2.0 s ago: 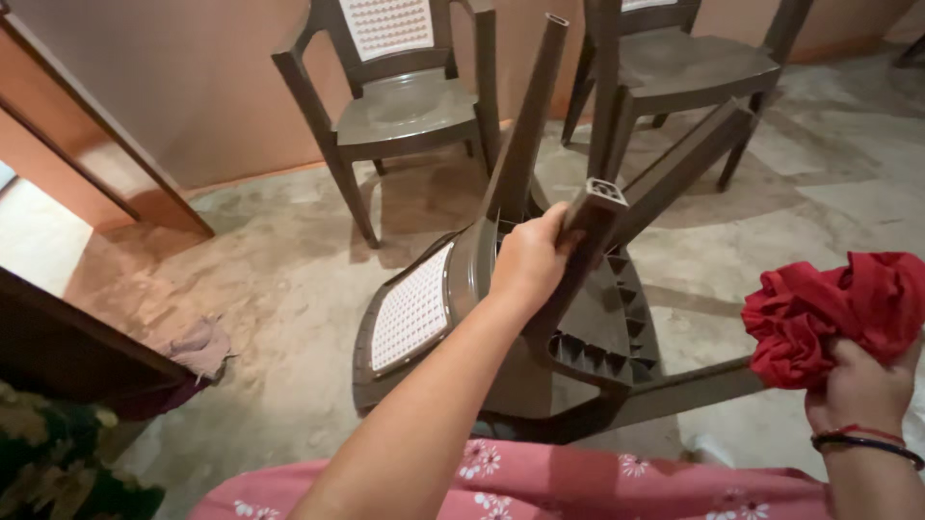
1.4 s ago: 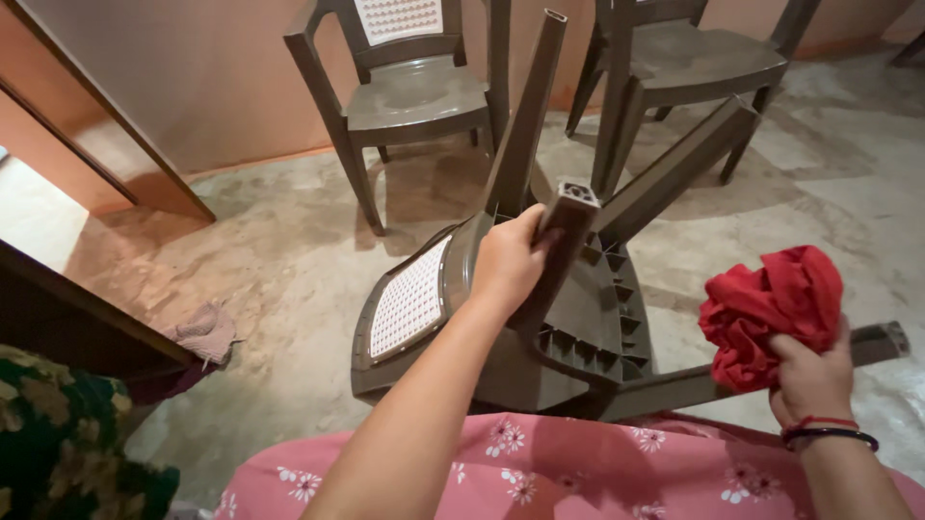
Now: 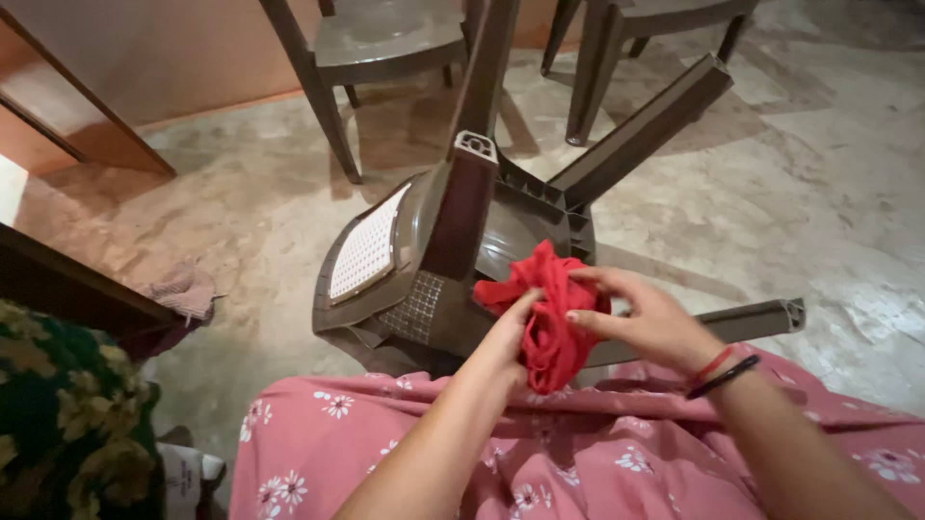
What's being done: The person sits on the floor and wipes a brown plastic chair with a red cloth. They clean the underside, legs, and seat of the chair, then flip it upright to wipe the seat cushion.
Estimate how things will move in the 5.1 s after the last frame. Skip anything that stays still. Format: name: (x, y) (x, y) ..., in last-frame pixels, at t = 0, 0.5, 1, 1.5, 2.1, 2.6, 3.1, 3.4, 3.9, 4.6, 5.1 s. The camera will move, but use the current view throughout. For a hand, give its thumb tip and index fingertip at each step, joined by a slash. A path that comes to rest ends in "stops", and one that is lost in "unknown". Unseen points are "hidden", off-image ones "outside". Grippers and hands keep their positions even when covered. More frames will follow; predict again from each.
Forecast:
red cloth: (549, 313) (607, 361) (599, 369) (585, 364) (528, 327) (472, 285) (480, 242) (449, 218) (405, 198) (537, 333) (567, 265)
brown plastic armchair: (494, 246) (498, 248) (497, 241) (488, 247) (489, 249) (490, 252) (499, 252) (492, 244) (471, 231) (473, 222) (476, 216)
left hand: (539, 282)/(572, 295) (596, 323)/(628, 339) (581, 329)/(619, 351) (571, 329)/(605, 347) (509, 296)/(542, 303) (429, 262)/(460, 250) (432, 211)/(482, 210) (432, 189)/(460, 187) (359, 164)/(411, 156) (527, 301)/(539, 313) (552, 228)/(565, 244)
right hand: (578, 320)/(574, 278) (736, 305)/(750, 299) (696, 318)/(742, 330) (679, 339)/(724, 354) (688, 363)/(699, 361) (682, 352)/(686, 346) (689, 347)/(697, 336) (650, 347)/(662, 342) (577, 356)/(589, 357) (588, 313)/(594, 325) (654, 185)/(659, 171)

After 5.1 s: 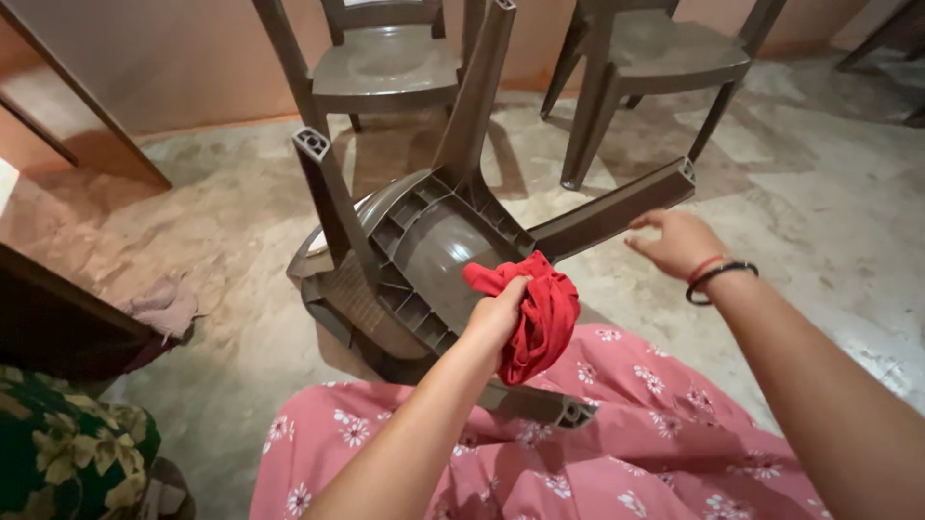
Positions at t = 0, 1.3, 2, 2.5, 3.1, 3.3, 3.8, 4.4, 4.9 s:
red cloth: (535, 313) (562, 280) (567, 285) (570, 293) (537, 314) (507, 334) (435, 384) (422, 439) (400, 429)
brown plastic armchair: (448, 257) (453, 258) (453, 263) (469, 267) (481, 286) (479, 296) (478, 314) (454, 336) (441, 340)
left hand: (521, 276)/(535, 292) (552, 245)/(565, 265) (558, 253)/(570, 272) (560, 256)/(574, 277) (518, 277)/(538, 295) (489, 296)/(513, 314) (410, 350)/(438, 359) (400, 412)/(419, 419) (374, 408)/(399, 422)
right hand: (627, 241)/(634, 227) (664, 207)/(674, 167) (688, 229)/(688, 206) (722, 269)/(725, 245) (766, 336)/(777, 310) (765, 329)/(778, 304) (579, 394)/(570, 372) outside/(449, 493) outside/(431, 492)

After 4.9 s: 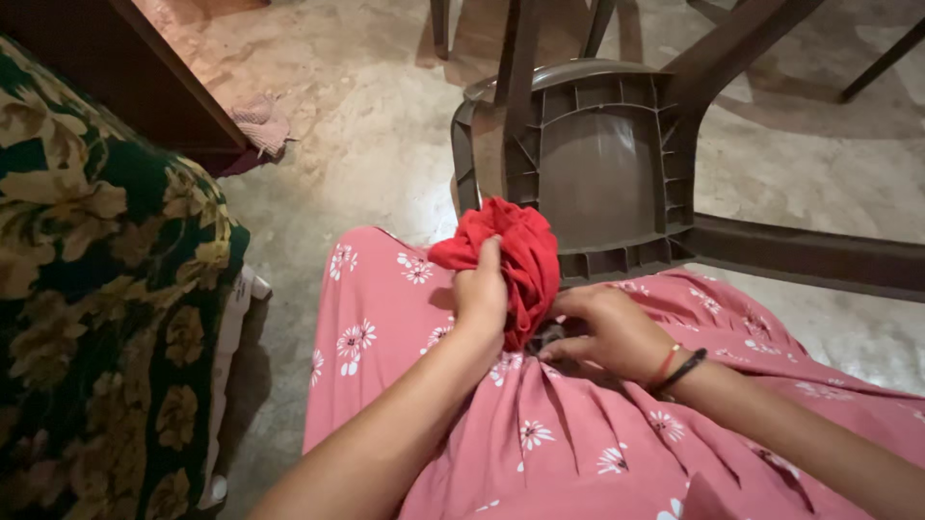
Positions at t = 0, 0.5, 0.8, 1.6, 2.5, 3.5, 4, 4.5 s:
red cloth: (509, 264) (447, 238) (457, 238) (475, 232) (495, 231) (593, 184) (620, 175) (663, 234)
brown plastic armchair: (596, 176) (581, 170) (586, 170) (583, 169) (603, 178) (685, 187) (680, 179) (680, 179)
left hand: (491, 238)/(505, 259) (427, 216)/(444, 228) (452, 231)/(443, 237) (474, 224)/(442, 226) (493, 225)/(466, 229) (593, 169)/(566, 167) (626, 164)/(600, 158) (683, 240)/(651, 185)
right hand: (545, 357)/(544, 321) (492, 307)/(494, 285) (523, 289)/(525, 265) (804, 289)/(828, 258) (812, 332)/(828, 304) (877, 366)/(899, 360) (826, 284)/(850, 260) (690, 220)/(683, 195)

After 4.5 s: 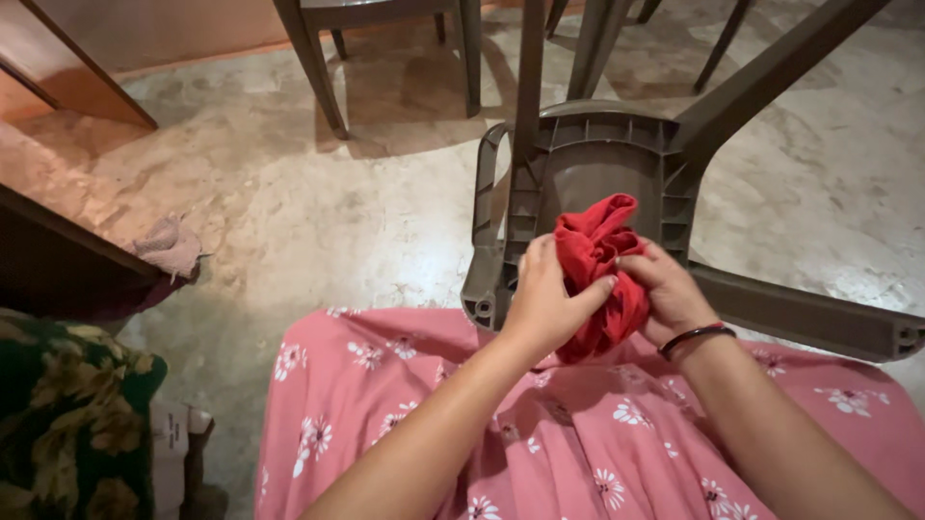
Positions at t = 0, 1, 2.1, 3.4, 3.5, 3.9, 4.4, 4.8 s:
red cloth: (598, 274) (601, 194) (587, 171) (635, 231) (625, 251) (578, 229) (555, 163) (548, 129)
brown plastic armchair: (600, 202) (600, 202) (598, 187) (587, 176) (589, 172) (586, 165) (565, 181) (565, 181)
left hand: (617, 281)/(573, 232) (547, 190)/(535, 161) (520, 158)/(525, 132) (526, 187)/(540, 172) (528, 191)/(541, 175) (527, 188)/(534, 172) (501, 166)/(512, 157) (527, 165)/(507, 108)
right hand: (619, 254)/(606, 230) (613, 173)/(610, 166) (567, 198)/(584, 157) (635, 220)/(668, 221) (623, 247)/(661, 250) (550, 227)/(598, 228) (573, 172)/(583, 157) (567, 121)/(560, 108)

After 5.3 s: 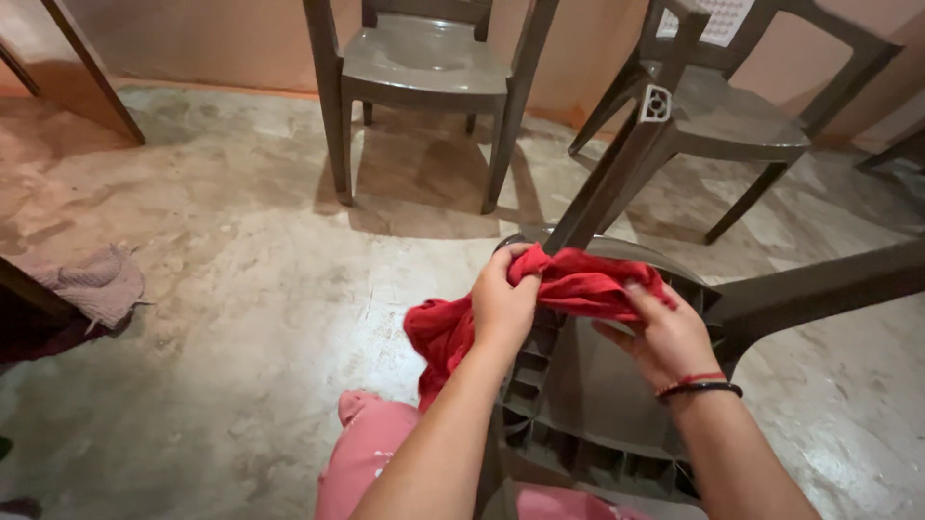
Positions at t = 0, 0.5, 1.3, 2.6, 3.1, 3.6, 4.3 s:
red cloth: (538, 295) (591, 300) (671, 226) (633, 185) (624, 196) (601, 172) (590, 172)
brown plastic armchair: (607, 368) (607, 368) (607, 368) (607, 368) (607, 368) (613, 351) (613, 342)
left hand: (536, 272)/(532, 249) (574, 282)/(579, 241) (575, 230)/(560, 196) (568, 219)/(560, 184) (550, 188)/(537, 176) (592, 138)/(625, 84) (608, 169)/(620, 141)
right hand: (634, 286)/(622, 271) (609, 293)/(601, 269) (759, 215)/(784, 175) (693, 95)/(702, 84) (697, 171)/(693, 153) (613, 137)/(648, 105) (618, 143)/(653, 111)

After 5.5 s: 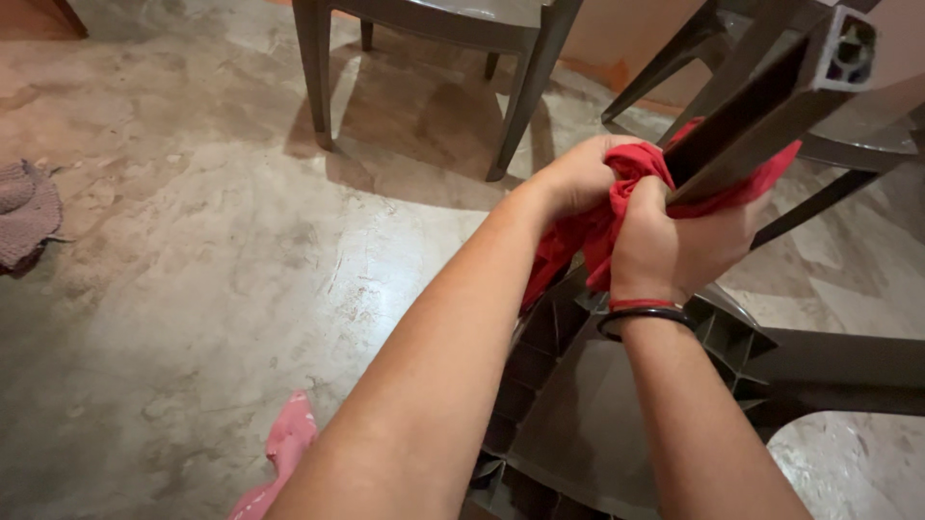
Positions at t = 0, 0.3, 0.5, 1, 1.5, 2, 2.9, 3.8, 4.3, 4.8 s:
red cloth: (629, 195) (614, 199) (606, 200) (588, 211) (573, 229) (566, 249) (536, 300) (620, 466) outside outside
brown plastic armchair: (629, 397) (620, 394) (614, 390) (606, 385) (613, 392) (624, 391) (620, 397) (629, 409) (629, 409) (626, 425)
left hand: (643, 191)/(665, 170) (622, 193)/(652, 174) (618, 191)/(645, 172) (606, 195)/(625, 183) (586, 211)/(607, 195) (568, 229)/(592, 202) (534, 298)/(529, 301) (617, 434)/(609, 404) outside outside
right hand: (666, 179)/(670, 168) (642, 185)/(645, 174) (633, 184)/(634, 174) (593, 193)/(576, 200) (579, 220)/(567, 227) (559, 250)/(549, 264) (533, 268)/(552, 283) (685, 436)/(608, 398) outside outside

